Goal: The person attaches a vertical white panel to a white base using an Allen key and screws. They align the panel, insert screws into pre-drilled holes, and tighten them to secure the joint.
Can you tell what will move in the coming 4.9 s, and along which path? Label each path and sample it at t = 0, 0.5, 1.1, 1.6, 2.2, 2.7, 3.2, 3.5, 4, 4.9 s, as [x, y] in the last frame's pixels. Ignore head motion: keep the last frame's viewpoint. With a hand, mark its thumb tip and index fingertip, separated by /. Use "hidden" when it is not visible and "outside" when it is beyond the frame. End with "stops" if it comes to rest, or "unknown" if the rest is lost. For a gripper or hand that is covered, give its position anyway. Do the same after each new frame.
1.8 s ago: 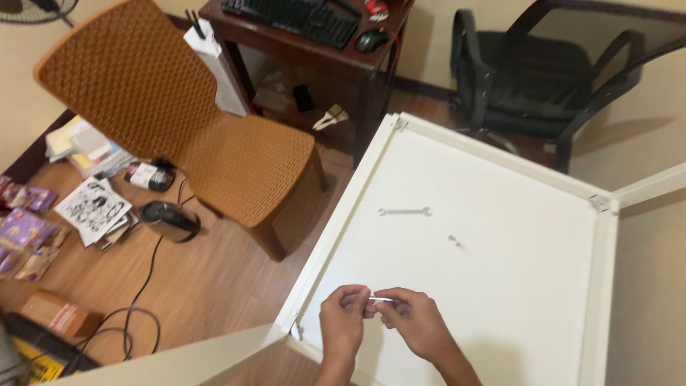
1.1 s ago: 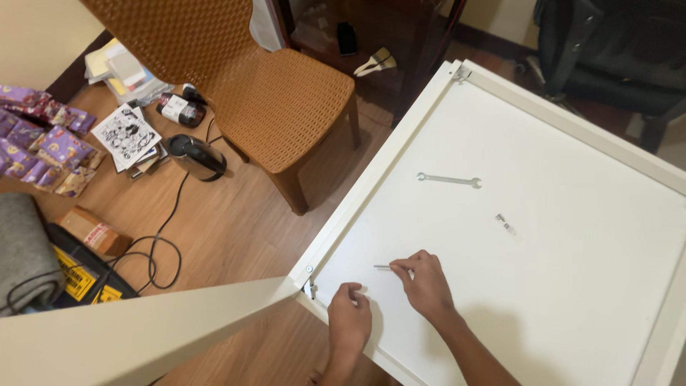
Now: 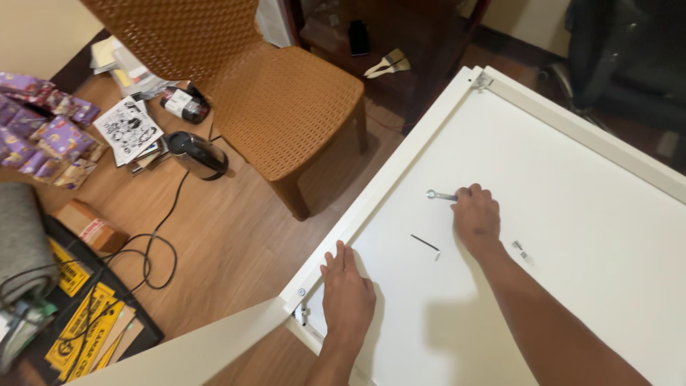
small metal Allen key: [427, 243] [427, 243] [374, 255] [307, 278] [309, 286] [304, 291] [299, 295] [299, 287] [299, 268] [298, 264]
silver combination wrench: [454, 197] [443, 217] [445, 237] stops
left hand: [358, 280]/[344, 249] [347, 299]/[328, 270] [324, 314]/[288, 286] [311, 312]/[288, 281] [318, 322]/[299, 287] [313, 318]/[297, 285] [296, 299]/[287, 288] [292, 289]/[283, 288] [297, 272]/[274, 264] [293, 274]/[270, 269]
right hand: [452, 208]/[460, 200] [442, 221]/[448, 217] [386, 256]/[387, 256] [311, 279]/[312, 273] [315, 286]/[312, 282] [310, 282]/[308, 286] [299, 291]/[306, 286] [301, 284]/[308, 282] [299, 268]/[305, 259] [299, 265]/[292, 253]

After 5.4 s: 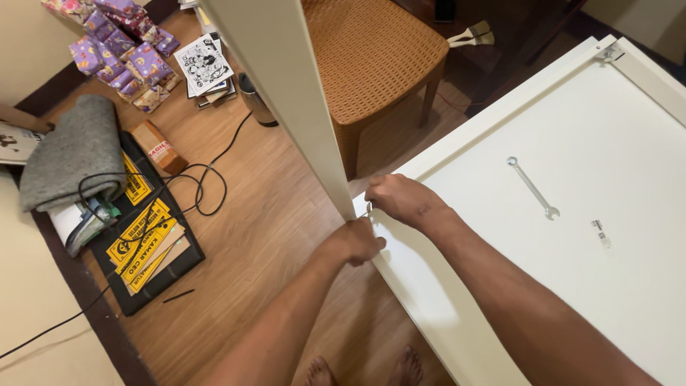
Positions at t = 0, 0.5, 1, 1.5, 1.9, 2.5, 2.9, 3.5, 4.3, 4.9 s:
small metal Allen key: [370, 206] [366, 206] [365, 205] [358, 203] [362, 200] hidden hidden hidden [376, 192] [374, 200]
left hand: [381, 241]/[365, 250] [358, 248]/[362, 235] [355, 253]/[350, 224] [357, 249]/[349, 204] [359, 251]/[348, 202] [359, 249]/[348, 201] [365, 246]/[349, 204] [375, 222]/[367, 209] [373, 218]/[364, 202] [367, 228]/[361, 213]
right hand: [377, 201]/[375, 201] [379, 200]/[379, 199] [364, 207]/[378, 196] [355, 192]/[378, 197] [372, 196]/[363, 203] [377, 198]/[373, 194] [369, 201]/[349, 190] [349, 194]/[369, 190] [377, 184]/[378, 200] [370, 199]/[383, 187]

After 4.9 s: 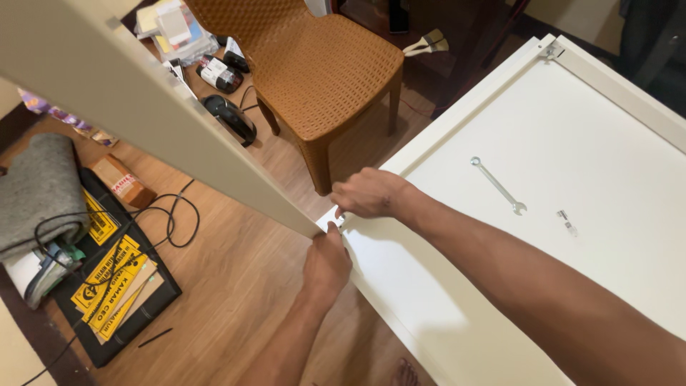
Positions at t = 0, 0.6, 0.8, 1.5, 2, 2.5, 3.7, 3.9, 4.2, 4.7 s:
right hand: [339, 215]/[351, 202] [338, 228]/[347, 228] [339, 209]/[334, 225] [346, 212]/[351, 214] [329, 215]/[343, 207] [344, 224]/[347, 211] [343, 217]/[346, 214] [343, 219]/[341, 215] [328, 219]/[347, 215] [338, 200]/[341, 197]

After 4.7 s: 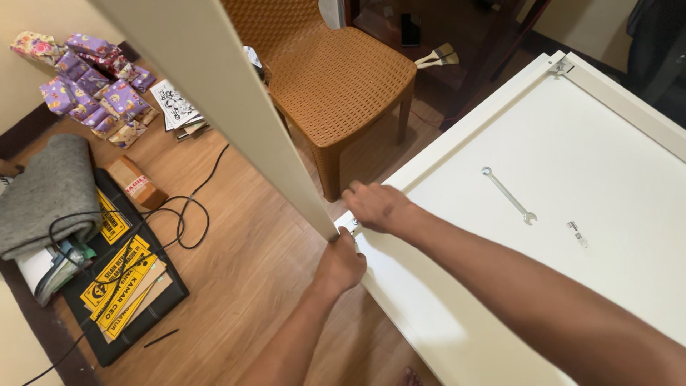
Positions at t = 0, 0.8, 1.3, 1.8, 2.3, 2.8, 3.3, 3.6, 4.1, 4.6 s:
left hand: [357, 253]/[345, 237] [356, 247]/[332, 215] [352, 247]/[335, 216] [363, 252]/[353, 239] [360, 252]/[344, 233] [359, 253]/[347, 238] [359, 254]/[343, 230] [361, 253]/[352, 237] [361, 252]/[353, 230] [366, 253]/[348, 219]
right hand: [352, 204]/[355, 201] [354, 212]/[368, 231] [356, 221]/[361, 216] [344, 207]/[359, 218] [362, 219]/[359, 212] [359, 223]/[361, 217] [355, 218]/[370, 221] [351, 224]/[349, 228] [355, 221]/[364, 219] [356, 203]/[373, 215]

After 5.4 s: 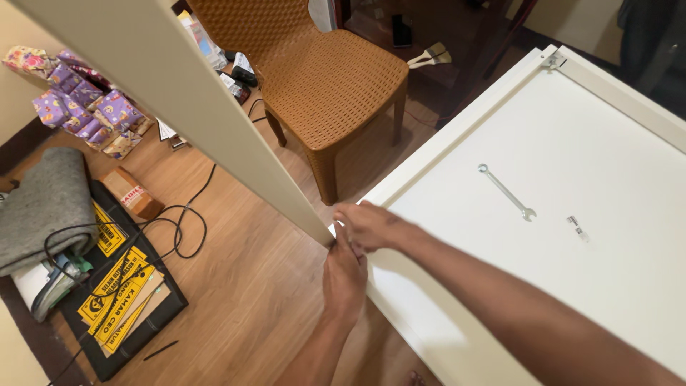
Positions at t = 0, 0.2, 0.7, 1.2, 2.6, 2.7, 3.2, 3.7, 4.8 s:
left hand: [359, 253]/[334, 218] [353, 254]/[333, 222] [355, 256]/[331, 224] [356, 247]/[333, 218] [313, 217]/[325, 225] [318, 210]/[328, 221] [332, 200]/[336, 207] [302, 231]/[307, 241] [348, 255]/[339, 224]
right hand: [342, 222]/[347, 227] [358, 233]/[344, 221] [332, 201]/[346, 210] [352, 219]/[351, 215] [342, 224]/[352, 216] [345, 219]/[353, 214] [342, 212]/[348, 208] [339, 196]/[353, 214] [353, 224]/[349, 218]

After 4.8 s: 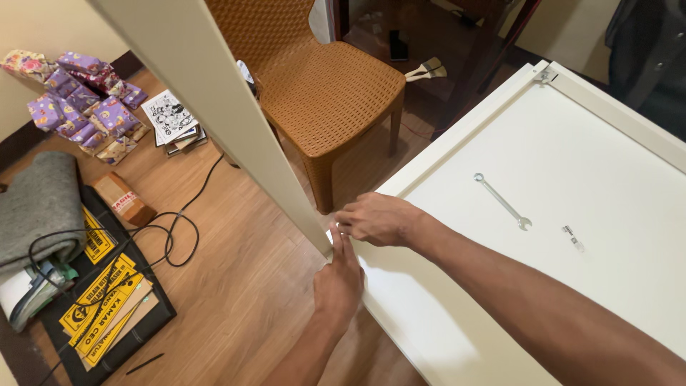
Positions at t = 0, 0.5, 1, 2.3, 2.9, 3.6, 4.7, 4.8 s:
left hand: [350, 265]/[340, 233] [359, 263]/[351, 250] [355, 265]/[350, 255] [293, 238]/[293, 244] [329, 188]/[353, 200] [335, 194]/[344, 204] [360, 269]/[342, 233] [364, 268]/[339, 231]
right hand: [355, 233]/[352, 227] [338, 224]/[358, 238] [359, 232]/[359, 225] [345, 220]/[371, 229] [350, 220]/[358, 227] [340, 222]/[352, 240] [350, 220]/[360, 230] [348, 222]/[363, 224]

